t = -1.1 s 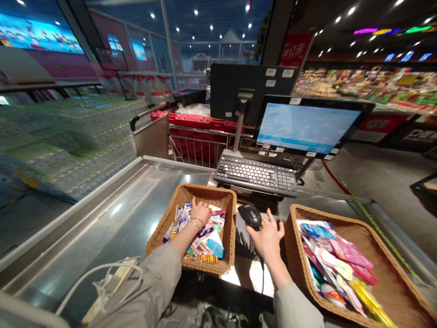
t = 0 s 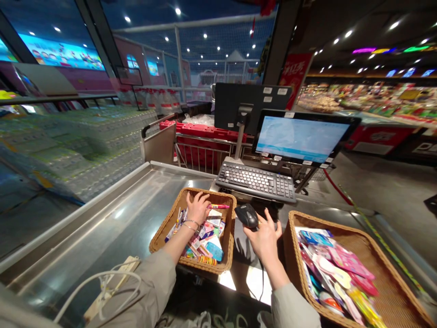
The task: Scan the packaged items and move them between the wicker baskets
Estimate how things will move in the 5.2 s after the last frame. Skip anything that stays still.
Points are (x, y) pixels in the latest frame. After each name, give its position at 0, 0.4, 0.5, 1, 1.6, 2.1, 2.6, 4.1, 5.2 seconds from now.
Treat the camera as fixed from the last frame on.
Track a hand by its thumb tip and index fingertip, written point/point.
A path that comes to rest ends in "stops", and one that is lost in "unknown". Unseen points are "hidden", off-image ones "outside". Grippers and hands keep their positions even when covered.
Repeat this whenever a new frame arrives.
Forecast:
black handheld barcode scanner: (247, 216) (243, 215) (242, 214) (239, 214) (239, 213) (238, 214) (240, 215) (300, 229) (380, 277)
slim pink-purple tube: (218, 207) (224, 200) (224, 200) (225, 200) (227, 199) (229, 198) (231, 197) (274, 213) (323, 250)
left hand: (210, 207)/(212, 205) (214, 203)/(215, 199) (214, 203)/(216, 199) (216, 202)/(217, 198) (217, 201)/(219, 197) (218, 200)/(220, 196) (220, 200)/(222, 196) (263, 210)/(266, 206) (314, 241)/(319, 242)
right hand: (248, 225)/(247, 221) (243, 223)/(244, 219) (242, 223)/(243, 219) (238, 223)/(239, 219) (240, 224)/(239, 220) (240, 225)/(238, 219) (242, 224)/(242, 221) (297, 236)/(298, 232) (367, 278)/(368, 280)

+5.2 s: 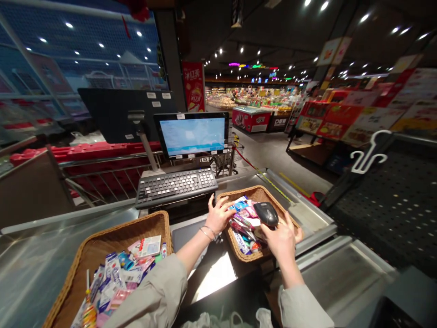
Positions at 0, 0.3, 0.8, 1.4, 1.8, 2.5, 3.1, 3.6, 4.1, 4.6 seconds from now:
black handheld barcode scanner: (266, 214) (273, 216) (275, 214) (245, 207) (220, 208) (189, 221) (181, 228) (182, 227) (185, 224) (187, 225)
slim pink-purple tube: (240, 217) (251, 220) (255, 218) hidden hidden hidden hidden hidden hidden hidden
left hand: (234, 214)/(236, 212) (243, 215)/(247, 213) (244, 213)/(246, 204) (221, 214)/(223, 205) (191, 221)/(192, 209) (129, 253)/(133, 236) (125, 297)/(131, 281) (126, 316)/(134, 294) (125, 319)/(130, 298) (128, 311)/(128, 300)
right hand: (261, 220)/(264, 220) (268, 222)/(271, 220) (270, 221)/(274, 220) (242, 214)/(245, 214) (217, 216)/(220, 217) (186, 230)/(191, 226) (178, 237)/(183, 235) (180, 236)/(184, 234) (183, 233)/(187, 229) (186, 233)/(189, 228)

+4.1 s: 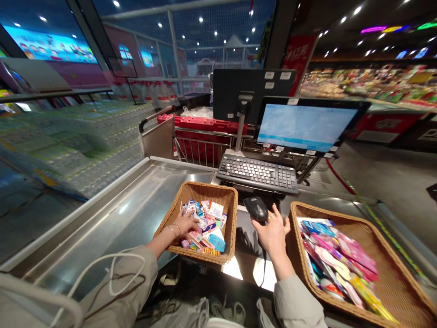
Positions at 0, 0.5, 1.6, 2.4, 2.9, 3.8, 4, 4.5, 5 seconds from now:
black handheld barcode scanner: (257, 210) (258, 211) (252, 208) (245, 210) (244, 209) (245, 209) (245, 211) (261, 210) (285, 217)
slim white and maroon box: hidden (197, 228) (212, 204) (230, 196) (232, 196) (233, 195) (235, 194) (248, 196) (273, 200)
left hand: (193, 244)/(197, 234) (195, 241)/(196, 234) (204, 209)/(204, 202) (222, 202)/(222, 195) (223, 201)/(224, 195) (225, 200)/(226, 193) (226, 199)/(227, 193) (238, 200)/(239, 192) (259, 204)/(261, 195)
right hand: (254, 217)/(256, 215) (257, 218)/(258, 215) (253, 218)/(252, 213) (247, 219)/(246, 216) (248, 219)/(246, 215) (249, 220)/(246, 213) (250, 220)/(247, 213) (263, 221)/(262, 217) (285, 227)/(284, 220)

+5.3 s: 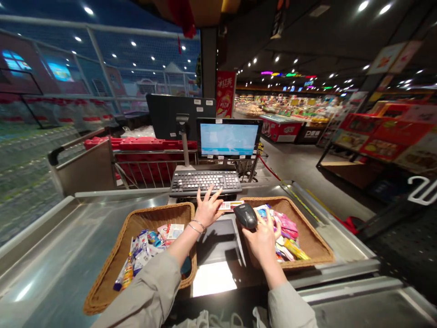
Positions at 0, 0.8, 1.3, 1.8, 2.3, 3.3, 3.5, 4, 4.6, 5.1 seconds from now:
black handheld barcode scanner: (246, 216) (287, 226) (306, 236) (310, 239) (278, 229) (224, 213) (218, 215) (213, 214) (218, 212) (216, 212)
slim white and maroon box: (231, 205) (264, 214) (274, 225) (275, 219) stops
left hand: (224, 211)/(224, 203) (252, 215)/(255, 208) (260, 221)/(267, 215) (266, 215)/(272, 204) (245, 211)/(248, 199) (179, 225)/(179, 213) (168, 229)/(167, 218) (172, 240)/(157, 233) (183, 242)/(167, 229) (174, 250)/(165, 232)
right hand: (245, 224)/(245, 219) (285, 233)/(288, 228) (301, 241)/(305, 239) (306, 245)/(307, 244) unknown

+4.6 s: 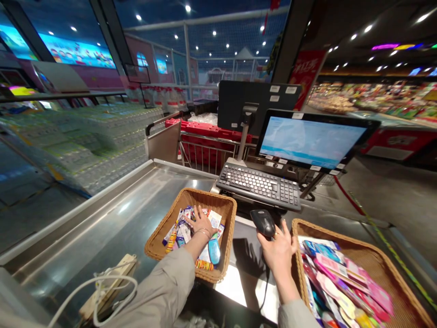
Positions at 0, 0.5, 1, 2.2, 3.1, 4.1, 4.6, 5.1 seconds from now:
black handheld barcode scanner: (264, 222) (262, 221) (260, 221) (251, 221) (249, 219) (250, 222) (250, 223) (257, 222)
flat white packet with orange edge: (214, 220) (212, 221) (213, 221) (213, 209) (234, 206) (237, 208) stops
left hand: (218, 231)/(207, 212) (209, 235)/(205, 214) (209, 234)/(204, 216) (207, 218)/(208, 199) (227, 214)/(229, 195) (231, 215)/(233, 195) stops
right hand: (260, 230)/(263, 228) (258, 229)/(261, 225) (257, 229)/(260, 225) (250, 231)/(252, 224) (249, 230)/(249, 225) (251, 234)/(249, 227) (251, 235)/(249, 227) (256, 234)/(257, 228)

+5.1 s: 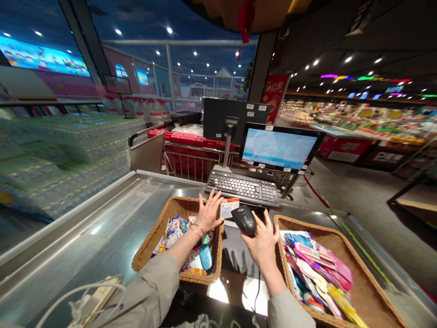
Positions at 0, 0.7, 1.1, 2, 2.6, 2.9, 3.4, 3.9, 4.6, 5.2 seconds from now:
black handheld barcode scanner: (244, 220) (273, 228) (300, 242) (372, 292) (397, 315) (369, 290) (315, 245) (278, 226) (246, 223) (240, 226)
flat white packet with orange edge: (229, 208) (253, 214) (278, 226) (316, 253) (354, 288) stops
left hand: (222, 218)/(224, 199) (244, 223)/(246, 203) (265, 232)/(269, 211) (299, 256)/(308, 233) (319, 261)/(326, 240) (303, 248)/(308, 230) (260, 224)/(264, 210) (230, 217)/(232, 204) (192, 224)/(194, 212) (190, 237)/(190, 224)
right hand: (245, 230)/(244, 225) (270, 237)/(271, 231) (294, 250)/(298, 246) (359, 294)/(364, 295) (380, 314)/(386, 320) (356, 292)/(362, 294) (308, 249)/(310, 252) (274, 234)/(274, 233) (243, 231)/(245, 229) (237, 232)/(240, 231)

